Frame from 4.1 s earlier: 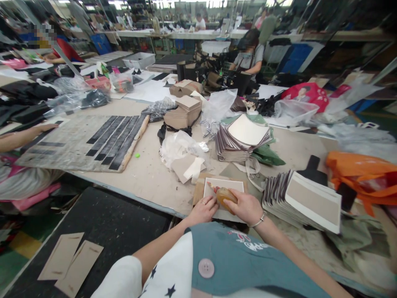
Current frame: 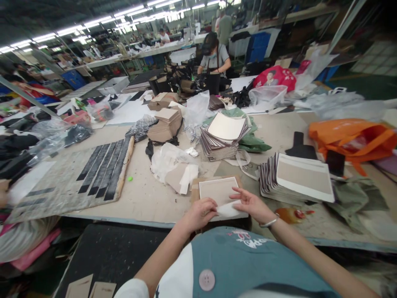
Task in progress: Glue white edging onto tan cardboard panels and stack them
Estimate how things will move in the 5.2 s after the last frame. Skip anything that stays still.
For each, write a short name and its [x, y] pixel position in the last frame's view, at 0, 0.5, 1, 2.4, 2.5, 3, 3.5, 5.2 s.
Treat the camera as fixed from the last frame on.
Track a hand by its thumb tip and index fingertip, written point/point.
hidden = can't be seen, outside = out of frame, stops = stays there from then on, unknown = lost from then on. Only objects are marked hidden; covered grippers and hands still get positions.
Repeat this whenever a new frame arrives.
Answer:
white edging strip: [227, 209] [217, 187] [217, 185] [216, 185] [216, 185] [216, 185] [216, 185] hidden
left hand: [218, 214]/[218, 214] [203, 189]/[202, 183] [201, 184]/[201, 177] [215, 203]/[208, 188] unknown
right hand: [235, 206]/[232, 188] [232, 184]/[230, 172] [230, 181]/[228, 169] [222, 199]/[219, 187] [223, 199]/[218, 187] [224, 198]/[223, 184] [225, 197]/[225, 184] unknown

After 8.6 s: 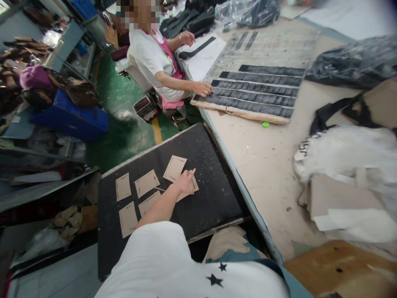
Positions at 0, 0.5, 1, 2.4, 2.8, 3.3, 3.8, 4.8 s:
tan cardboard sheet: [175, 168] [189, 181] [249, 176] [328, 227] hidden hidden hidden outside
tan cardboard sheet: [187, 186] [193, 193] [238, 169] [305, 229] [333, 272] [312, 237] stops
left hand: [193, 194]/[194, 169] [186, 171]/[191, 167] [254, 184]/[276, 174] [361, 271]/[357, 197] unknown

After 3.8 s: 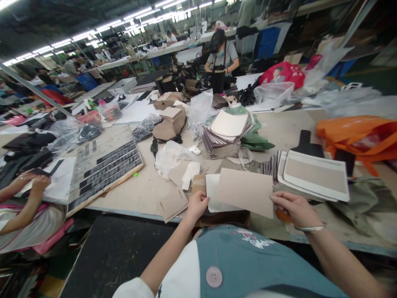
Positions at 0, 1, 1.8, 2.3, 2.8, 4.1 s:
plain white panel: [213, 192] [224, 196] stops
tan cardboard sheet: [246, 191] [223, 191] stops
right hand: [271, 198]/[271, 200] [242, 189]/[242, 193] [242, 189]/[243, 194] [242, 189]/[242, 194] [242, 189]/[243, 192] [240, 187]/[246, 189]

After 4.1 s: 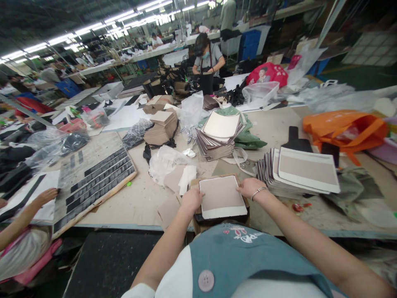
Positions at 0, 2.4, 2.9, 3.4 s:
amber glue bottle with red nozzle: [295, 205] [287, 209] [243, 194] [221, 191]
left hand: [203, 194]/[199, 197] [211, 218]/[212, 194] [213, 217]/[213, 198] [214, 213]/[214, 198]
right hand: [238, 189]/[243, 190] [281, 212]/[288, 204] [250, 201]/[244, 186] [230, 193]/[218, 183]

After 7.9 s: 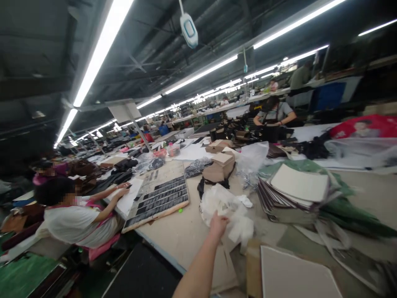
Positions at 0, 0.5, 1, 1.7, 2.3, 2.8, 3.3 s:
white edging strip: [233, 223] [303, 290] [294, 269] [295, 260] [289, 258] stops
left hand: [228, 221]/[228, 220] [288, 286]/[283, 288] [274, 263]/[267, 266] [269, 249]/[265, 250] [278, 287]/[275, 268] [276, 289]/[272, 271] [275, 285]/[274, 274]

